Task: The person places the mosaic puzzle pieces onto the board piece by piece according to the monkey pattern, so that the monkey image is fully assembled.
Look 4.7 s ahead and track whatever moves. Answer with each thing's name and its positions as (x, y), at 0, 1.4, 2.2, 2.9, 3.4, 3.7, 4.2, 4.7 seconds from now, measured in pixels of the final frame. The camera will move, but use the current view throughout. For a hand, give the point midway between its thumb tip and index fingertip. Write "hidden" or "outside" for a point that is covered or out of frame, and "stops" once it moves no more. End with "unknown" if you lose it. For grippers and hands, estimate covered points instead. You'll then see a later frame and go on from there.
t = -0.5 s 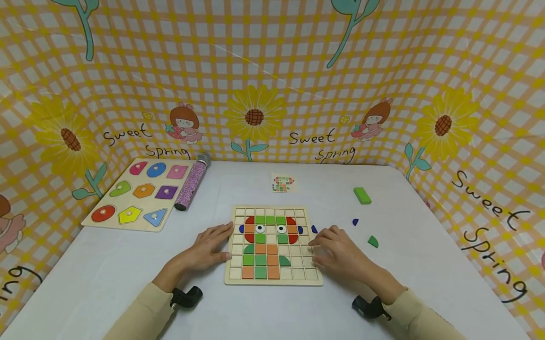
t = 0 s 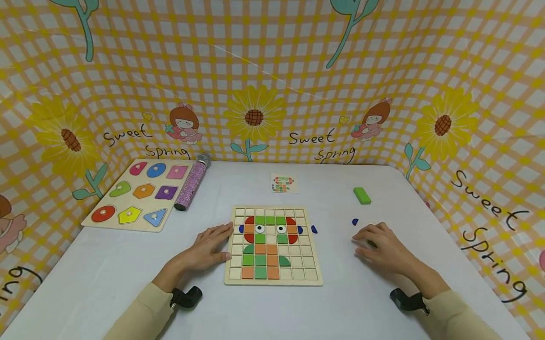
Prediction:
green quarter-circle puzzle piece: (372, 244) (365, 245) (265, 264) (236, 272) stops
right hand: (367, 245) (378, 246) (281, 263) (252, 272) (254, 269) (278, 256) (322, 243) (331, 240)

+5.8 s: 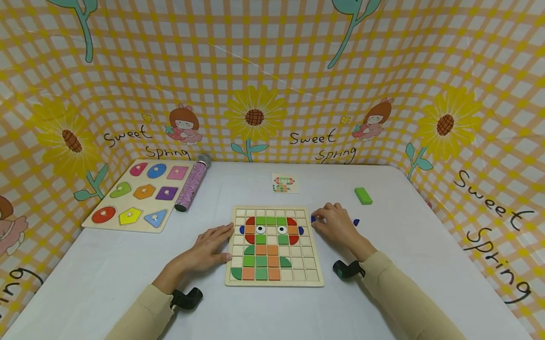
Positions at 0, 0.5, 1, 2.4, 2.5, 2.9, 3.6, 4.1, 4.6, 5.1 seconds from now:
blue semicircle puzzle piece: (313, 219) (312, 225) (278, 246) (238, 261) stops
right hand: (326, 219) (324, 226) (291, 246) (255, 264) (254, 264) (255, 263) (338, 232) (367, 222) (372, 227) (367, 229)

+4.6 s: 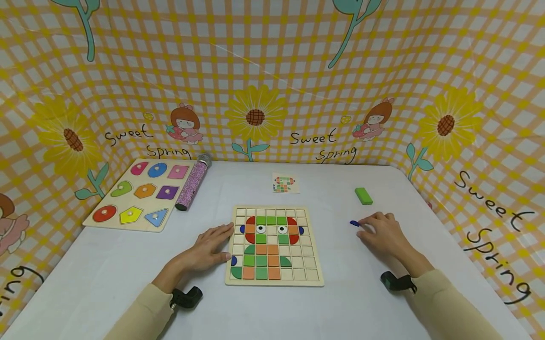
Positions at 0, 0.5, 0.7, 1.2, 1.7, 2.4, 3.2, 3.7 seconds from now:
blue semicircle puzzle piece: (354, 223) (348, 223) (348, 223) (347, 223) (324, 231) (265, 247) (239, 247) hidden
right hand: (372, 227) (367, 229) (365, 226) (360, 222) (337, 231) (278, 247) (252, 247) unknown

